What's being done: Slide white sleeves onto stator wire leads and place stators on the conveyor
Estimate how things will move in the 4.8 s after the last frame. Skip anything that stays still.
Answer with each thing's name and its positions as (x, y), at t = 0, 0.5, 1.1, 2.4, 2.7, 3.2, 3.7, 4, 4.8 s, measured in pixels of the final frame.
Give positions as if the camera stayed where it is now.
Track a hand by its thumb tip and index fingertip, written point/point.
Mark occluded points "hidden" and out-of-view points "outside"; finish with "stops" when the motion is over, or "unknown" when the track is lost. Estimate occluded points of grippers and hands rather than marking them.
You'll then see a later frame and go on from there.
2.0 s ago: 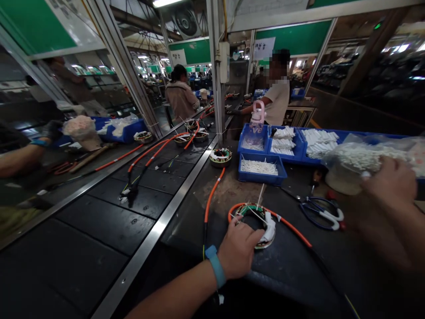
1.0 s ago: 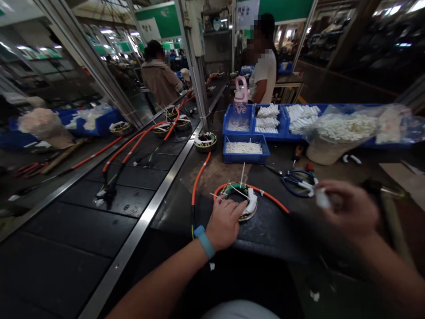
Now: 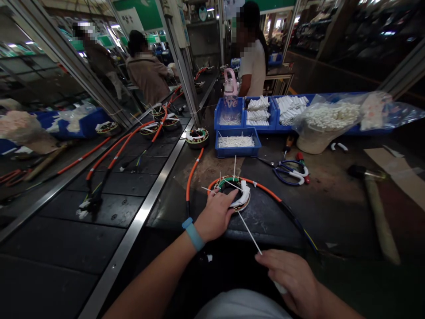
white cable tie: (250, 233) (239, 213) (238, 212) hidden (238, 212) hidden hidden hidden hidden
left hand: (233, 210)/(240, 193) (232, 208)/(239, 196) (232, 210)/(242, 202) (237, 217)/(234, 207) (241, 215)/(232, 207) (242, 213)/(233, 209) (238, 215)/(235, 211) (238, 214)/(235, 210) (237, 214)/(243, 204)
right hand: (280, 287)/(268, 280) (244, 218)/(240, 215) (241, 217)/(243, 213) (237, 196)/(239, 199) (239, 208)/(241, 212) (233, 195)/(235, 199) (313, 136)/(323, 124) (338, 130)/(337, 127) (295, 234)/(283, 230)

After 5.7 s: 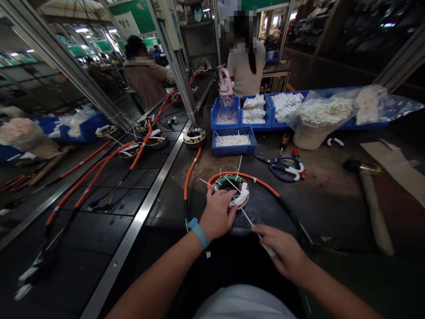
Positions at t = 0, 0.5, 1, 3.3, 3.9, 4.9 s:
blue-handled scissors with white tips: (281, 167) (281, 167) (281, 167) hidden (265, 208) (256, 190)
white cable tie: (247, 217) (238, 216) (237, 214) hidden hidden hidden
left hand: (235, 207)/(237, 193) (235, 206)/(242, 201) (235, 205)/(242, 199) (228, 217)/(231, 211) (235, 197)/(235, 198) (219, 182)/(224, 166)
right hand: (270, 247)/(259, 245) (247, 217)/(249, 209) (241, 206)/(245, 208) unknown

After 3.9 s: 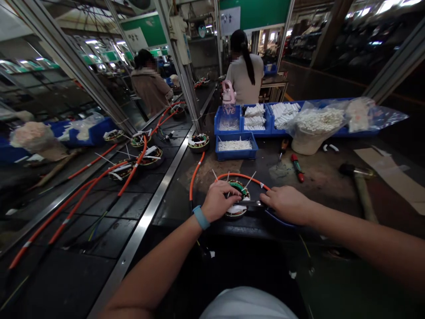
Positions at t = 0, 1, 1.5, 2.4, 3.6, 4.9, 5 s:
blue-handled scissors with white tips: (267, 207) (259, 191) (253, 187) (251, 190) (260, 207) (278, 177) (278, 177)
bunch of white cable tie offcuts: hidden (226, 175) (220, 179) (210, 178) (209, 193) hidden hidden
left hand: (239, 197)/(240, 197) (224, 182)/(229, 168) (222, 179)/(224, 181) (213, 174)/(214, 177) (217, 190)/(217, 193) (225, 197)/(223, 199) (225, 197)/(222, 198)
right hand: (272, 203)/(267, 204) (264, 191)/(258, 186) (257, 187)/(253, 184) (256, 188)/(254, 187) (264, 205)/(261, 204) (235, 216)/(231, 207) (235, 217)/(234, 210)

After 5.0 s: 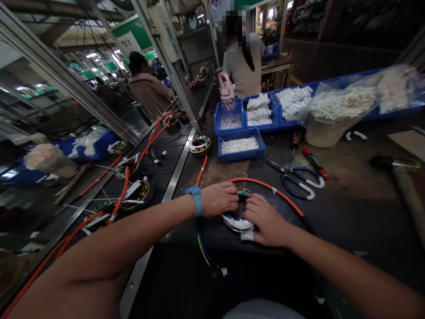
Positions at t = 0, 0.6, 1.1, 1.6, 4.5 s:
wired stator with orange cable: (240, 211) (240, 211) (241, 213) (226, 232) (190, 152)
left hand: (233, 209)/(230, 210) (225, 221)/(237, 213) (242, 228)/(246, 220) (281, 258)/(289, 244) (200, 163)/(193, 150)
right hand: (246, 232)/(245, 224) (257, 226)/(250, 211) (300, 200)/(300, 196) (329, 151)/(300, 161) (215, 270)/(215, 271)

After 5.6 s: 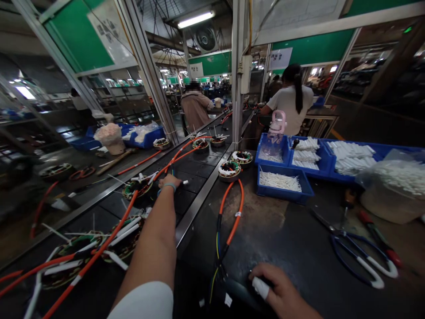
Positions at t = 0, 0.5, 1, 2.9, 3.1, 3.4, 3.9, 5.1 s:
stator with splayed white sleeves and orange cable: (220, 142) (218, 143) (217, 157) (329, 281) (353, 283) (379, 292) (366, 274) outside
right hand: (254, 283)/(251, 286) (254, 281)/(250, 282) (242, 270)/(236, 243) unknown

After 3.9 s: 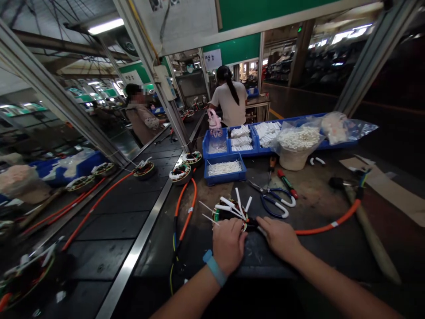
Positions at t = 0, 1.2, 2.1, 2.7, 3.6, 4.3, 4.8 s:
white cable tie: hidden hidden (257, 256) (241, 244) (242, 239) (246, 245) (249, 244)
left hand: (244, 233)/(244, 226) (244, 234)/(245, 223) (227, 240)/(222, 220) (239, 230)/(241, 228) (241, 236)/(248, 234) (241, 247)/(238, 226) (241, 243)/(238, 230)

